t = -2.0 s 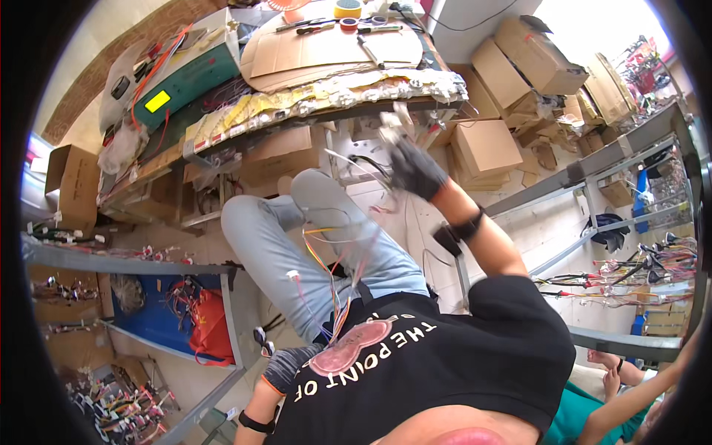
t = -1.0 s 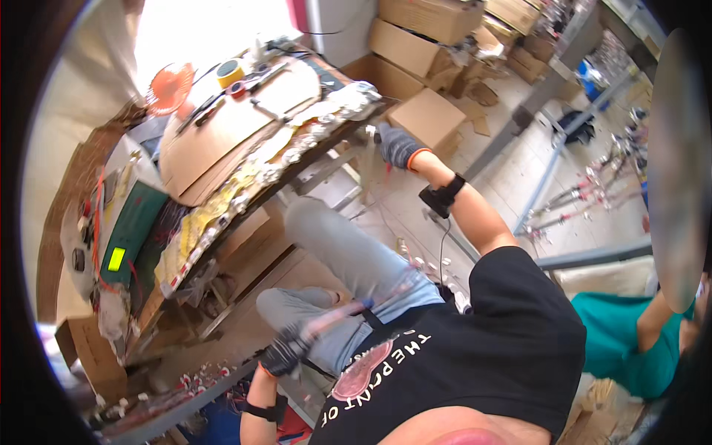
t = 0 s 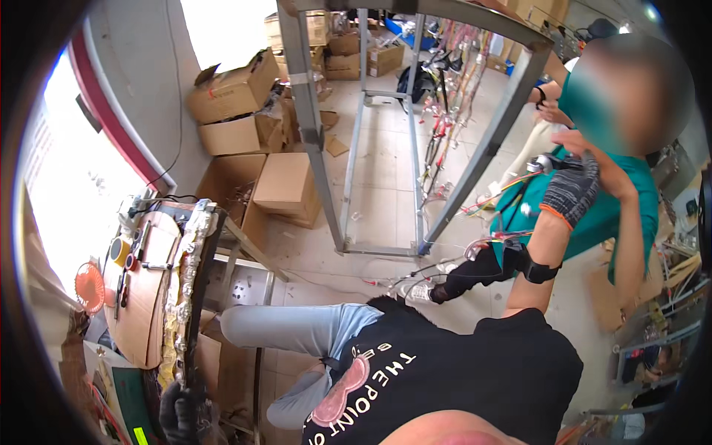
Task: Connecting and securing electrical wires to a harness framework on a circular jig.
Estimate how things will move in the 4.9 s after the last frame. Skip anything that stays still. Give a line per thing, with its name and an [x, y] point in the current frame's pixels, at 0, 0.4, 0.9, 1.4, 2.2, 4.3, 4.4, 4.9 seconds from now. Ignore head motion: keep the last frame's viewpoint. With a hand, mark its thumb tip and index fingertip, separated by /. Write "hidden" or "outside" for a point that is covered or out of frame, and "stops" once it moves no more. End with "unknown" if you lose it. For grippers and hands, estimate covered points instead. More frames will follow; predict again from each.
multicolored wire harness: [503, 231] [431, 293] hidden hidden hidden hidden hidden hidden
multicolored wire harness: hidden hidden hidden hidden [281, 441] [343, 334] [345, 330] [340, 328]
left hand: [193, 406]/[182, 389] outside unknown
right hand: [574, 127]/[564, 118] [510, 127]/[529, 105] [290, 340]/[257, 338] [274, 342]/[246, 337] [271, 426]/[294, 441] [242, 276]/[239, 278] [246, 270]/[244, 272] [344, 214]/[346, 214]

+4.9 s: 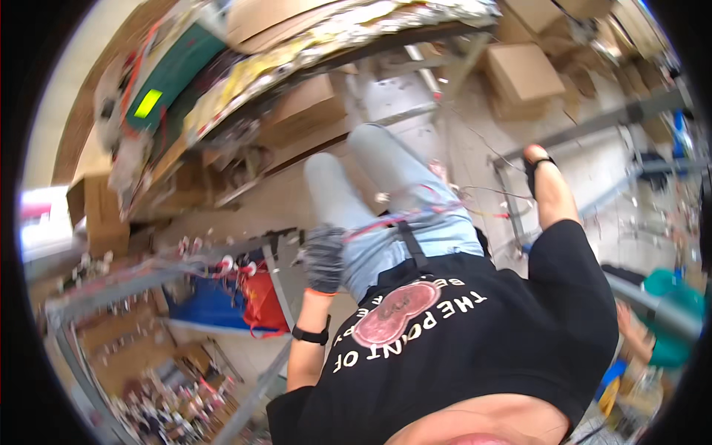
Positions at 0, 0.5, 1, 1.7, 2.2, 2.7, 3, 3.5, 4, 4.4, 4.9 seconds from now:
multicolored wire harness: [423, 212] [418, 199] [429, 214] [419, 216] [409, 207] [360, 266] [334, 267] [305, 262] [284, 255] [307, 256] [279, 239]
left hand: [340, 243]/[338, 233] [283, 234]/[297, 229] [296, 244]/[298, 240] [284, 244]/[285, 240] [231, 223]/[222, 213] [235, 273]/[215, 250] [289, 281]/[279, 268] [278, 271]/[266, 250] [272, 261]/[261, 250] [278, 256]/[269, 244] [277, 229]/[271, 221]
right hand: [523, 150]/[522, 151] [540, 175]/[541, 178] [524, 133]/[526, 134] [456, 232]/[464, 200] [441, 210]/[441, 201] [365, 190]/[352, 160] [282, 190]/[271, 180] [219, 166]/[230, 161] [207, 160]/[206, 171] [230, 149]/[229, 147] [243, 161]/[237, 149]

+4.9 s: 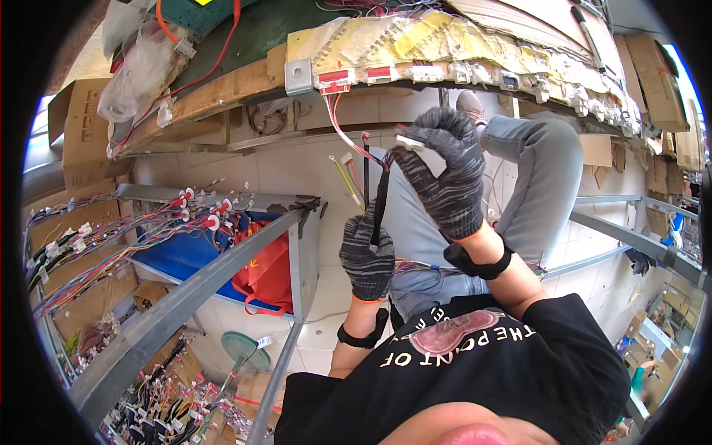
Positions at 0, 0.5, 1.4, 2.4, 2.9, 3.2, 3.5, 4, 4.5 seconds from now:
multicolored wire harness: [409, 265] [414, 246] [407, 232] [410, 224] [418, 233] [418, 236] [422, 238] [432, 237] [438, 230]
left hand: [377, 230]/[372, 218] [383, 226]/[378, 208] [390, 206]/[390, 181] [392, 195]/[397, 161] [389, 195]/[391, 183] [395, 198]/[398, 187] [394, 202]/[401, 178] [407, 203]/[409, 158] [428, 191]/[432, 163]
right hand: [406, 152]/[411, 133] [413, 154]/[396, 140] [383, 143]/[379, 123] [403, 105]/[404, 116] [429, 98]/[422, 104] [425, 99]/[418, 105] [436, 101]/[432, 115] [457, 109]/[444, 102] [459, 98]/[442, 104]

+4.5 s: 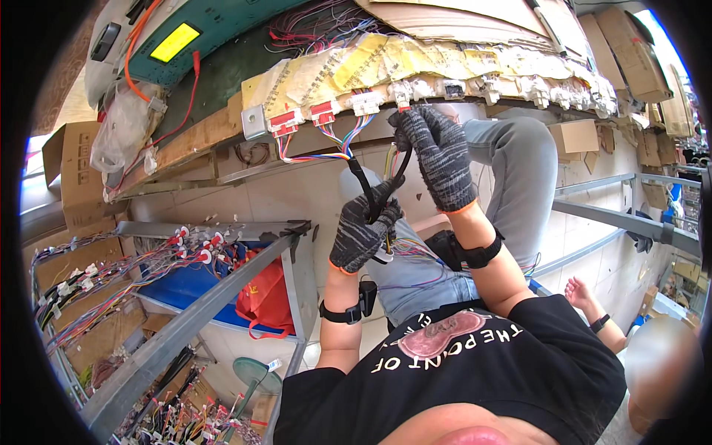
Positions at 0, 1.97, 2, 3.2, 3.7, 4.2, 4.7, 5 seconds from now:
multicolored wire harness: [407, 246] [447, 208] [449, 207] [451, 169] [493, 187] [470, 198] [497, 181] [477, 175]
left hand: [396, 208]/[398, 180] [499, 279]/[504, 261] [511, 300]/[520, 283] [484, 298]/[492, 285] [529, 237]/[539, 225] [518, 234]/[522, 223] [522, 210]/[515, 213] [504, 215]/[498, 205]
right hand: [409, 115]/[395, 123] [488, 142]/[474, 133] [492, 137]/[478, 129] [479, 98]/[453, 121] [600, 204]/[584, 199] [536, 219]/[518, 221] [468, 256]/[465, 257] [539, 211]/[544, 212]

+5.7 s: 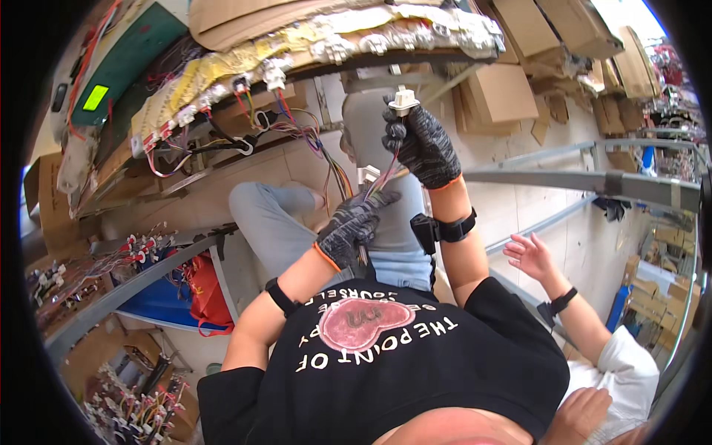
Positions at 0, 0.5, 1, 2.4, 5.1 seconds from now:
multicolored wire harness: [334, 172] [328, 132] [321, 111] [312, 150] [355, 150]
left hand: [376, 196]/[389, 192] [339, 107]/[344, 104] [348, 96]/[358, 93] [404, 157]/[396, 153] [476, 165]/[458, 172]
right hand: [416, 110]/[391, 101] [394, 66]/[387, 70] [393, 60]/[386, 65] [421, 150]/[430, 143] [462, 182]/[433, 170]

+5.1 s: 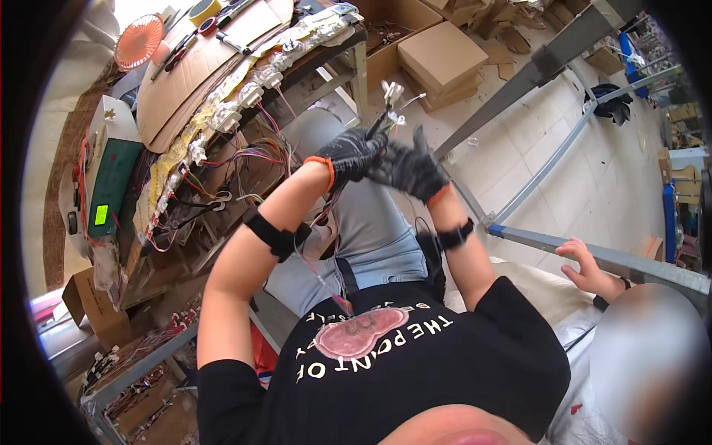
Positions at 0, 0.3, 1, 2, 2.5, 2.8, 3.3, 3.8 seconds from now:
multicolored wire harness: [278, 178] [272, 173] [272, 164] [278, 159] [282, 158] [278, 158] [276, 159] [273, 164]
left hand: [392, 135]/[386, 150] [386, 152]/[392, 138] [355, 121]/[369, 119] [343, 124]/[358, 117] [337, 112]/[359, 111] [336, 113]/[348, 111] [322, 111]/[334, 110] [317, 104]/[317, 99]
right hand: [394, 157]/[365, 160] [396, 85]/[388, 87] [381, 34]/[377, 28] [363, 33]/[370, 29] [375, 52]/[367, 54] [354, 51]/[346, 55] [345, 37]/[345, 45] [344, 35]/[342, 42]

